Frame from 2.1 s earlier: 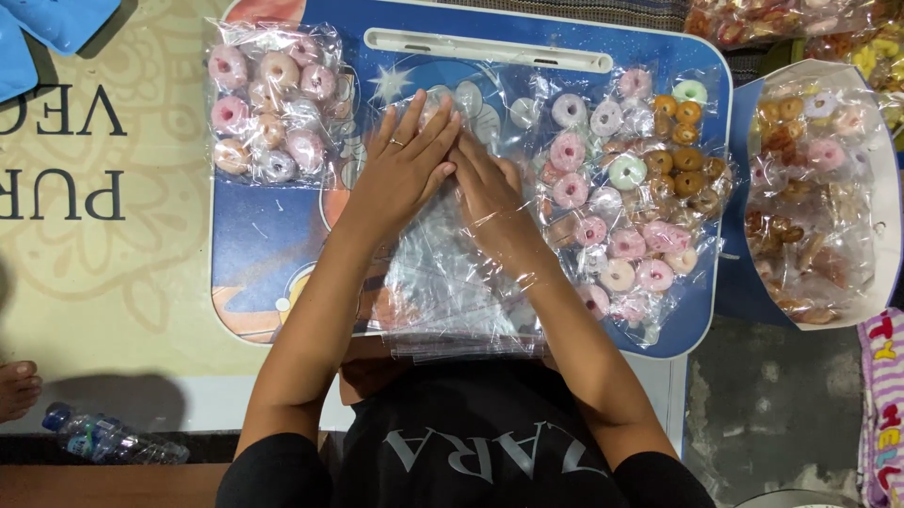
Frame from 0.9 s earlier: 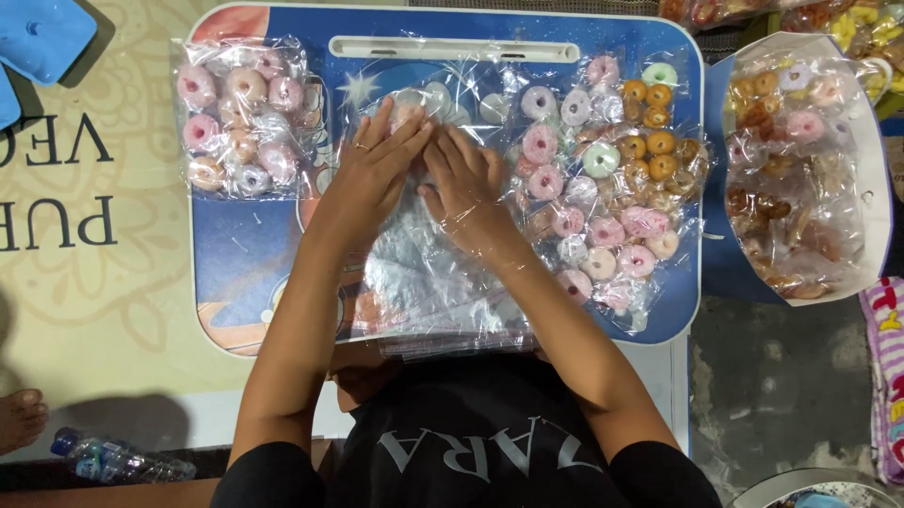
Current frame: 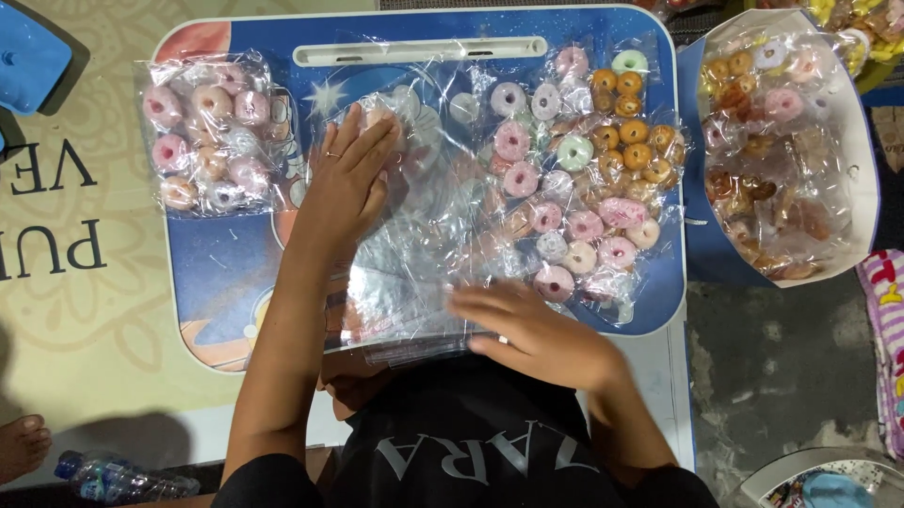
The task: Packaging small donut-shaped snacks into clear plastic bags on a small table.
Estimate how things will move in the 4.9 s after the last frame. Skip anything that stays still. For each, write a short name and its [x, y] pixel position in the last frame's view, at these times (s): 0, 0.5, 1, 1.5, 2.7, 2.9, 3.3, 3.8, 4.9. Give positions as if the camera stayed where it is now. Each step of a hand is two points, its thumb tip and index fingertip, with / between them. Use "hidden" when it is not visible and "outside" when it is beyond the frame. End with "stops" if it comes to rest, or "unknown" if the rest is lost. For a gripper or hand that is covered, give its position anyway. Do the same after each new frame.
mint green wrapped donut snack: [573, 151] [573, 151] [573, 151] [626, 129] [412, 191] [411, 190] [411, 191] [412, 175] [457, 127]
left hand: [383, 176]/[401, 132] [384, 177]/[403, 131] [384, 179]/[402, 135] [383, 181]/[401, 137] [418, 205]/[409, 183] [416, 204]/[407, 182] [408, 200]/[397, 179] [403, 191]/[391, 179] [437, 136]/[410, 124]
right hand: [476, 339]/[449, 303] [605, 149]/[615, 146] [599, 145]/[612, 148] [664, 131]/[661, 137] [439, 195]/[437, 179] [438, 198]/[437, 181] [438, 199]/[441, 183] [437, 182]/[441, 173] [493, 125]/[490, 113]

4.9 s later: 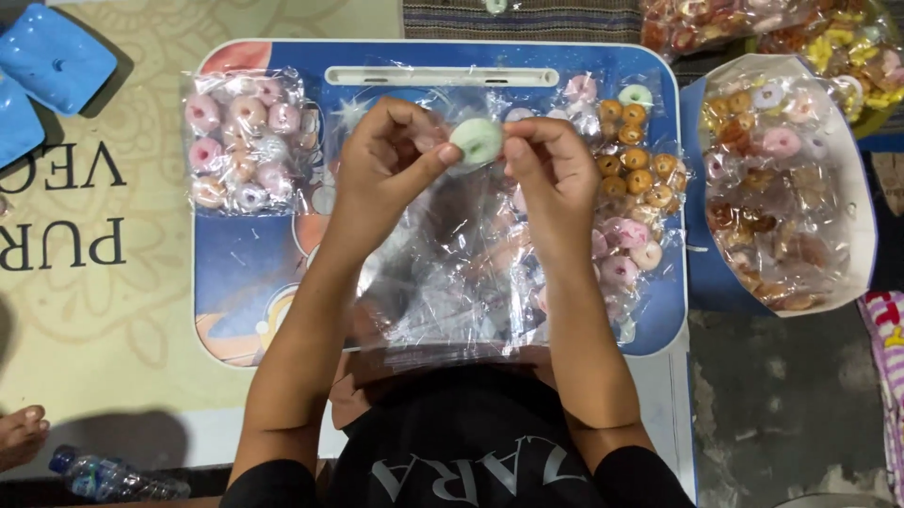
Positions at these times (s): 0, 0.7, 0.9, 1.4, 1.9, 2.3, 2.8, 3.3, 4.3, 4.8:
mint green wrapped donut snack: [476, 141] [467, 168] [463, 188] [459, 196] [536, 172] [558, 242] [479, 284] [465, 221] [449, 144] [436, 135]
clear plastic packaging bag: [445, 226] [445, 226] [445, 226] [445, 226] [445, 226] [431, 220] [430, 216] [426, 215] [425, 217] [417, 214]
left hand: [458, 148]/[433, 137] [472, 187]/[449, 141] [467, 199]/[454, 153] [459, 211]/[454, 172] [506, 292]/[504, 199] [454, 278]/[464, 262] [465, 283]/[455, 275] [475, 279]/[468, 277] [524, 254]/[525, 261] [528, 270]/[520, 271]
right hand: [509, 141]/[507, 130] [495, 157]/[496, 154] [486, 173]/[487, 168] [482, 204]/[488, 192] [532, 186]/[569, 147] [573, 261]/[607, 231] [494, 337]/[493, 284] [457, 298]/[439, 261] [444, 218]/[438, 163] [432, 193]/[430, 146]

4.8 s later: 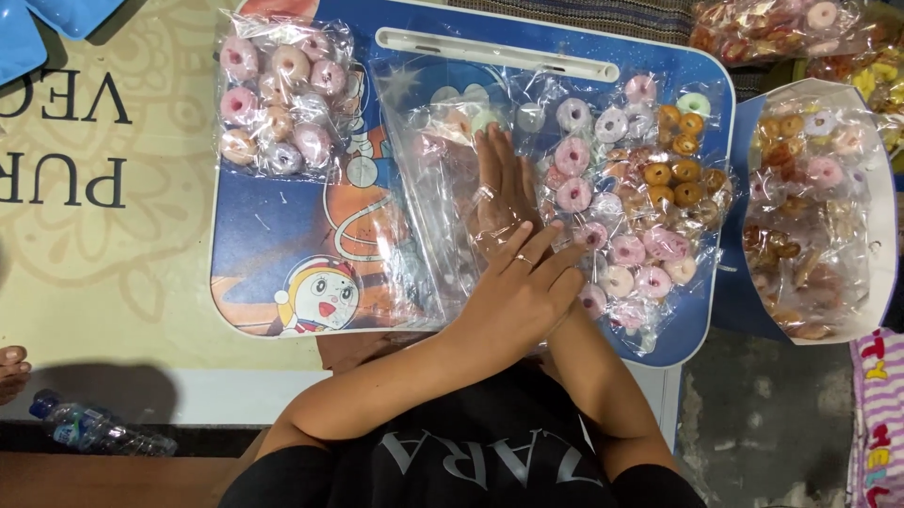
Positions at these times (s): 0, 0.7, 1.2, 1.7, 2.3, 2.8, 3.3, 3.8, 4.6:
mint green wrapped donut snack: [486, 123] [478, 119] [480, 111] [469, 118] [473, 106] [474, 104] [473, 99] [474, 108] [475, 100]
peach wrapped donut snack: [456, 127] [456, 127] [456, 127] [459, 135] [451, 118] [445, 114] [447, 108] hidden hidden
left hand: [577, 279]/[569, 279] [531, 310]/[506, 219] [456, 247]/[419, 173] [453, 169]/[428, 124] [426, 168]/[433, 122] [422, 156]/[448, 121] [445, 159]/[463, 119] [455, 142]/[464, 87] [443, 143]/[466, 84]
right hand: [471, 183]/[479, 134] [444, 190]/[467, 131] [441, 188]/[472, 128] [449, 198]/[465, 126] [447, 179]/[475, 108] [446, 177]/[462, 110] [451, 177]/[467, 110] [454, 183]/[470, 128] [455, 179]/[467, 122]

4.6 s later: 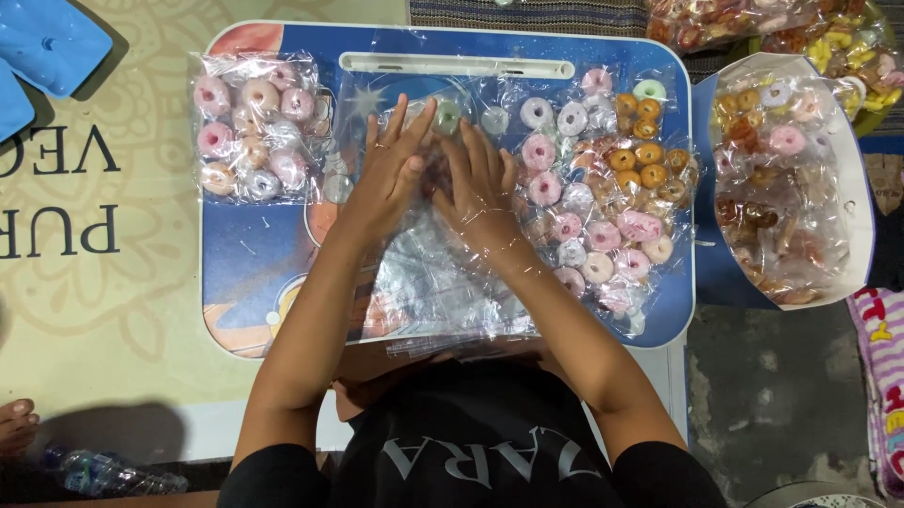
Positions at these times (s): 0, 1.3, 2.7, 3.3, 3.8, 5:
oblong pink wrapped donut snack: [638, 224] [638, 224] [564, 105] [475, 135] [482, 131] [489, 143]
clear plastic packaging bag: [431, 212] [433, 201] [449, 222] stops
left hand: [416, 158]/[433, 101] [443, 160]/[450, 121] [485, 158]/[495, 92] [463, 141]/[462, 106] [480, 156]/[465, 117] [482, 163]/[474, 128]
right hand: [437, 192]/[442, 137] [577, 322]/[548, 299] [591, 122]/[594, 121] [494, 161]/[510, 125] [493, 151]/[511, 121] [488, 163]/[505, 137]

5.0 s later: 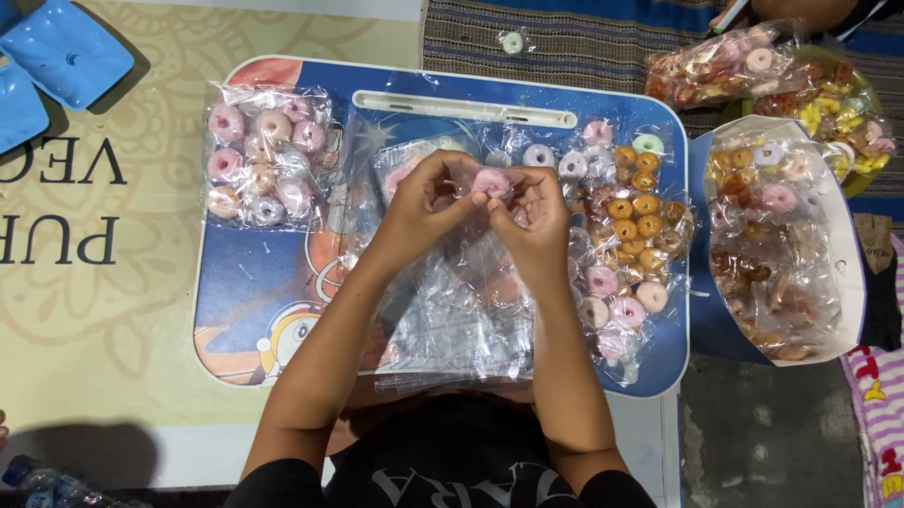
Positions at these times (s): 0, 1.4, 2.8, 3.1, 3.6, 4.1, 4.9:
oblong pink wrapped donut snack: [490, 183] [487, 163] [492, 177] [486, 176] [491, 171] [480, 181] [471, 184]
left hand: [483, 203]/[477, 169] [468, 186]/[472, 158] [476, 193]/[473, 185] [466, 185]/[464, 172] [467, 183]/[467, 175] [479, 200]/[471, 180] [482, 196]/[474, 161]
right hand: [488, 203]/[506, 179] [503, 188]/[515, 172] [515, 180]/[522, 177] [504, 184]/[512, 176] [513, 179]/[519, 175] [503, 185]/[507, 181] [490, 200]/[501, 193]

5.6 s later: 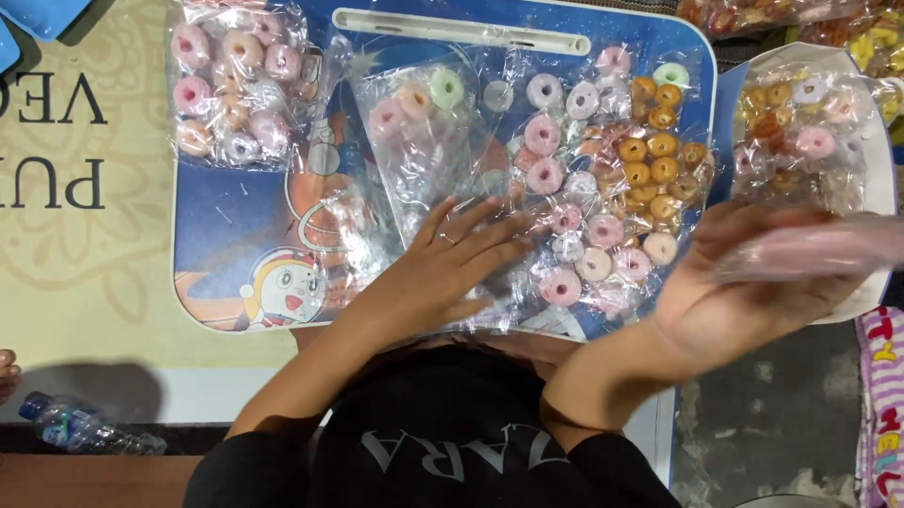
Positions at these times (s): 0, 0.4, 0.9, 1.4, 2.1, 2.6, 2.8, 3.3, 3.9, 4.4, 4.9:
oblong pink wrapped donut snack: [819, 248] [506, 311] [504, 293] [503, 228] [492, 171] [483, 114] [486, 102] [490, 99] [488, 85] stops
left hand: [489, 309]/[526, 238] [491, 265]/[510, 243] [495, 266]/[514, 240] [500, 271]/[520, 244] [505, 270]/[528, 253] [515, 267]/[539, 252] [514, 269]/[536, 255] [515, 268]/[539, 250] [519, 269]/[540, 252] [519, 268]/[539, 254] [476, 253]/[447, 180]
right hand: [758, 236]/[852, 210] [536, 310]/[518, 301] [519, 348]/[506, 308] [469, 306]/[469, 261] [466, 236]/[485, 187] [436, 184]/[469, 128] [435, 173]/[470, 119] [436, 189]/[479, 130] [450, 170]/[480, 107] [447, 155]/[476, 101] [428, 190]/[459, 127]

